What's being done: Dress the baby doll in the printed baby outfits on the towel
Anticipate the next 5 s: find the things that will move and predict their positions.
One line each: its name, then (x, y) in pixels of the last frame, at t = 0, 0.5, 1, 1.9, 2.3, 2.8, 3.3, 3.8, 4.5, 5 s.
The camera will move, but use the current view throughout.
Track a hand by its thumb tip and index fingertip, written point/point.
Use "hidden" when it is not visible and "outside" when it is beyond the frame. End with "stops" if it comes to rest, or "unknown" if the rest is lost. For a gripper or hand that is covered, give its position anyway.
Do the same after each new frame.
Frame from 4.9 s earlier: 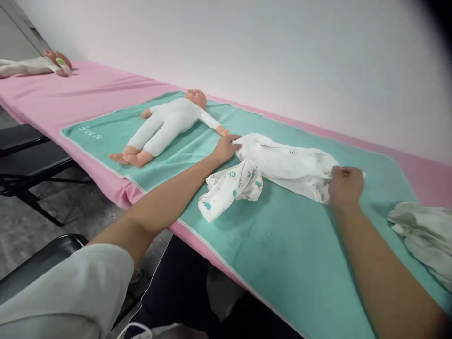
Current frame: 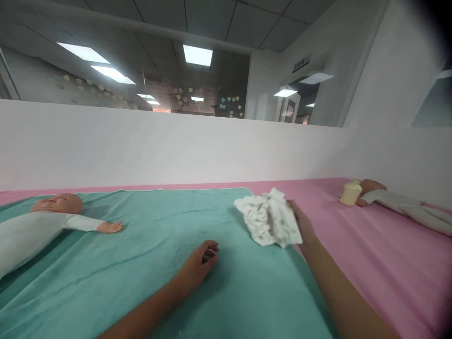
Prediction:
white long-sleeved baby shirt with small prints: (270, 218) (250, 225) (226, 242) (195, 235) (195, 233) (211, 238) (217, 286) (212, 303) (208, 287) (212, 235)
white baby pants with small prints: hidden hidden hidden (220, 258) (255, 256) (249, 237) stops
left hand: (215, 255)/(219, 248) (217, 271)/(222, 264) (207, 248)/(210, 236) (151, 232)/(149, 225) (154, 232)/(148, 231) (192, 251)/(194, 235) outside (190, 234)/(197, 230) (178, 233)/(175, 234) (154, 233)/(152, 231)
right hand: (290, 201)/(277, 206) (235, 238)/(244, 238) (203, 303)/(202, 303) (219, 274)/(217, 268) (255, 230)/(258, 235) (243, 234)/(242, 229) unknown

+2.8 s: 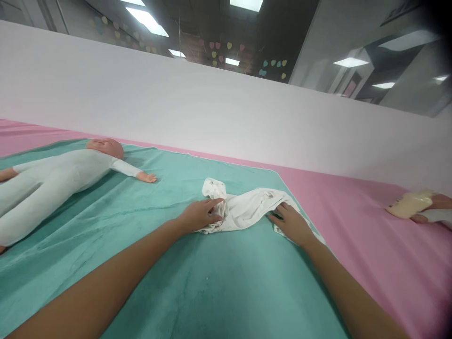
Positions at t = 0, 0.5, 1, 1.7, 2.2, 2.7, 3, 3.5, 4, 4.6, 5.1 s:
white long-sleeved baby shirt with small prints: (239, 209) (257, 256) (246, 268) (238, 252) (244, 206) (245, 211) (244, 211) (240, 208) (228, 243) (229, 230) (214, 221)
left hand: (221, 216)/(223, 202) (240, 326)/(262, 338) (223, 200)/(228, 197) (211, 196)/(206, 196) (187, 190)/(187, 188) (199, 200)/(207, 183) (218, 215)/(223, 215) (190, 177)/(188, 174) (187, 189)/(194, 195) (206, 203)/(201, 204) (181, 181)/(175, 185)

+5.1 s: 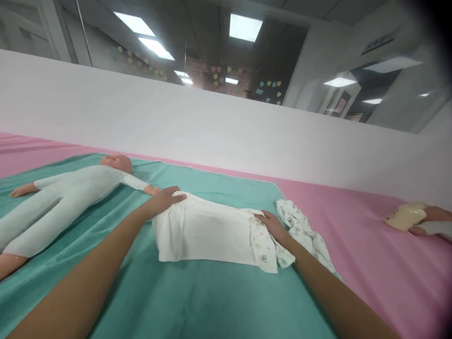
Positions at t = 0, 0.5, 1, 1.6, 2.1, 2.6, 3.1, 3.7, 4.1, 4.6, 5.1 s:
white long-sleeved baby shirt with small prints: (218, 234) (212, 224) (219, 214) (222, 214) (220, 214) (219, 212) (220, 209) stops
left hand: (187, 196)/(182, 199) (187, 204)/(182, 203) (189, 192)/(188, 191) (214, 205)/(215, 207) (213, 211)/(211, 203) (207, 203)/(207, 204) (211, 207)/(206, 193) (200, 196)/(206, 183) (203, 199)/(212, 184) (208, 205)/(209, 190) (210, 205)/(213, 196)
right hand: (258, 215)/(255, 217) (251, 201)/(251, 203) (257, 200)/(258, 196) (259, 194)/(258, 190) (227, 209)/(231, 204) (229, 208)/(237, 194) (229, 208)/(238, 195) (238, 200)/(247, 191) (237, 202)/(242, 187) (239, 206)/(242, 188) (235, 203)/(239, 197)

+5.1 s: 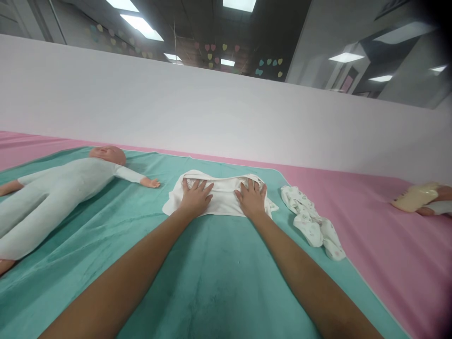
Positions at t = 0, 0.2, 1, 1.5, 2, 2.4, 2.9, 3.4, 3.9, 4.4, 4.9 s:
white long-sleeved baby shirt with small prints: (222, 195) (222, 196) (221, 195) (217, 213) (218, 212) (218, 213) (213, 214) (214, 214) (213, 212) (206, 213) (211, 210)
left hand: (211, 195)/(213, 186) (213, 197)/(214, 195) (188, 211)/(191, 212) (183, 208)/(191, 209) (169, 201)/(174, 189) (174, 200)/(178, 191) (153, 187)/(154, 184) (173, 199)/(177, 198) (186, 202)/(189, 193) (185, 204)/(191, 200) (208, 229)/(215, 227)
right hand: (238, 191)/(241, 185) (234, 194)/(234, 192) (248, 211)/(247, 212) (247, 214)/(248, 222) (268, 204)/(269, 205) (286, 197)/(284, 191) (255, 207)/(252, 202) (260, 204)/(256, 201) (225, 225)/(229, 211) (213, 198)/(222, 191) (207, 199)/(211, 189)

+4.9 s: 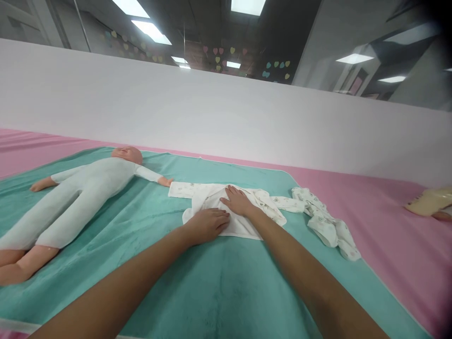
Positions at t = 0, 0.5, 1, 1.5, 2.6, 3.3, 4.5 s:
left hand: (228, 226)/(233, 225) (233, 232)/(232, 234) (231, 237)/(230, 240) (231, 235)/(227, 235) (283, 250)/(276, 252) (224, 202)/(221, 194) (223, 200)/(221, 194)
right hand: (222, 198)/(225, 189) (222, 193)/(223, 195) (219, 196)/(224, 188) (240, 199)/(245, 192) (241, 199)/(244, 191) (248, 198)/(246, 191) (249, 195)/(249, 189)

